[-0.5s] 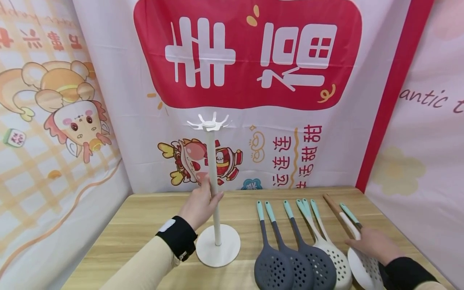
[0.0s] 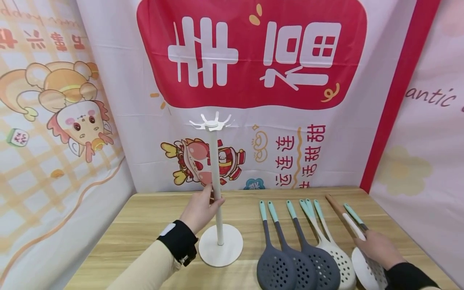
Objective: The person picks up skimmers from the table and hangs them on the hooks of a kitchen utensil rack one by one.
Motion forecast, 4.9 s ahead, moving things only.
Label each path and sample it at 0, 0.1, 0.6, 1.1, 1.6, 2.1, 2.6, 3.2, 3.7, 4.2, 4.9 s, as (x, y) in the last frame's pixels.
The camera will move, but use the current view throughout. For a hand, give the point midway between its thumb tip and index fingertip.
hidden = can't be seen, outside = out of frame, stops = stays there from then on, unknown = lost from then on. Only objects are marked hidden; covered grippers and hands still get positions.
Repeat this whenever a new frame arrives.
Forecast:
white skimmer with wooden handle: (360, 240) (359, 240) (359, 234) (353, 213) (339, 197) (313, 189) (297, 188) (289, 191) (287, 194) (283, 194) (269, 194)
right hand: (357, 244) (357, 244) (357, 235) (350, 210) (333, 200) (310, 199) (298, 204) (289, 206) (285, 207) (282, 208) (268, 211)

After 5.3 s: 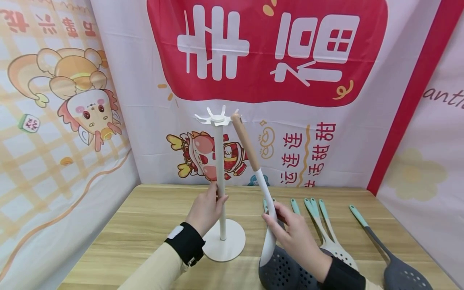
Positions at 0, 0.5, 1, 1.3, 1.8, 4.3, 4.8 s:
white skimmer with wooden handle: (265, 189) (259, 187) (259, 186) (254, 184) (259, 172) stops
right hand: (260, 212) (252, 212) (251, 208) (252, 206) (260, 204) unknown

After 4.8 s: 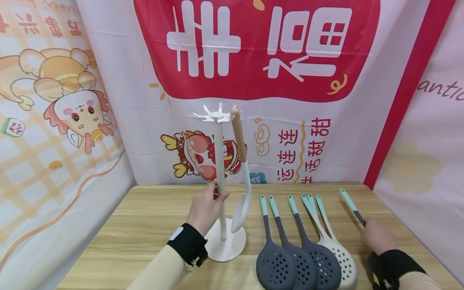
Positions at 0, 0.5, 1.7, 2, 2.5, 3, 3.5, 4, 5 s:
dark gray skimmer with mint handle: hidden (355, 220) (304, 173) (302, 171) (292, 173) (292, 175) (292, 175) (291, 176) (273, 183)
white utensil rack with hooks: (220, 181) (227, 182) (231, 182) stops
left hand: (222, 189) (228, 188) (232, 188) stops

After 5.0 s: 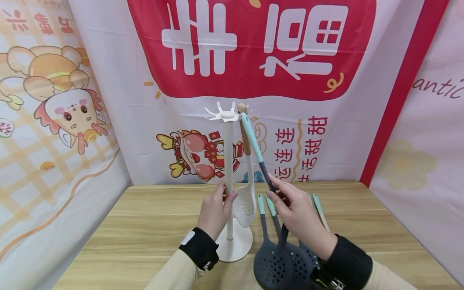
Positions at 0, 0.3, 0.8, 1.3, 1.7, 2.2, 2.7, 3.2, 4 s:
dark gray skimmer with mint handle: (271, 184) (264, 184) (257, 183) (250, 174) stops
right hand: (264, 185) (259, 188) (257, 195) (274, 189) (290, 187) (313, 198) unknown

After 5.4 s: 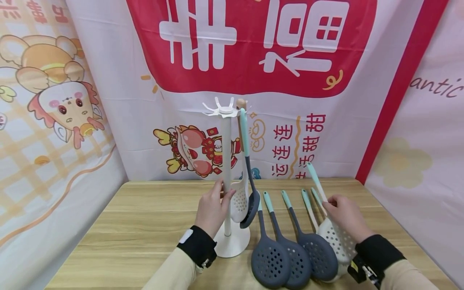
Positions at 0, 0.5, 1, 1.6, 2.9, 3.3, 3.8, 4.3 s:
white skimmer with mint handle: (328, 209) (327, 202) (320, 185) (297, 171) (281, 191) (282, 193) (283, 197) (277, 199)
right hand: (322, 204) (321, 197) (314, 183) (294, 179) (278, 199) (279, 202) (280, 205) (274, 207)

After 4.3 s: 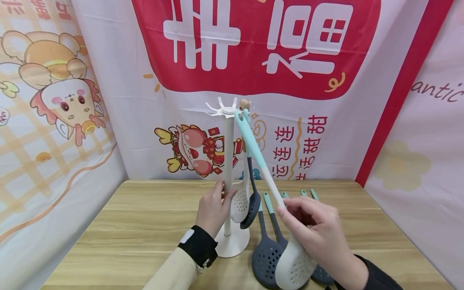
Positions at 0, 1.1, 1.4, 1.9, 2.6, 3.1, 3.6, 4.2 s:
white skimmer with mint handle: (278, 200) (252, 178) (251, 178) (247, 175) stops
right hand: (275, 208) (260, 211) (263, 212) (268, 210) (298, 208) (302, 218) (298, 226) (301, 227)

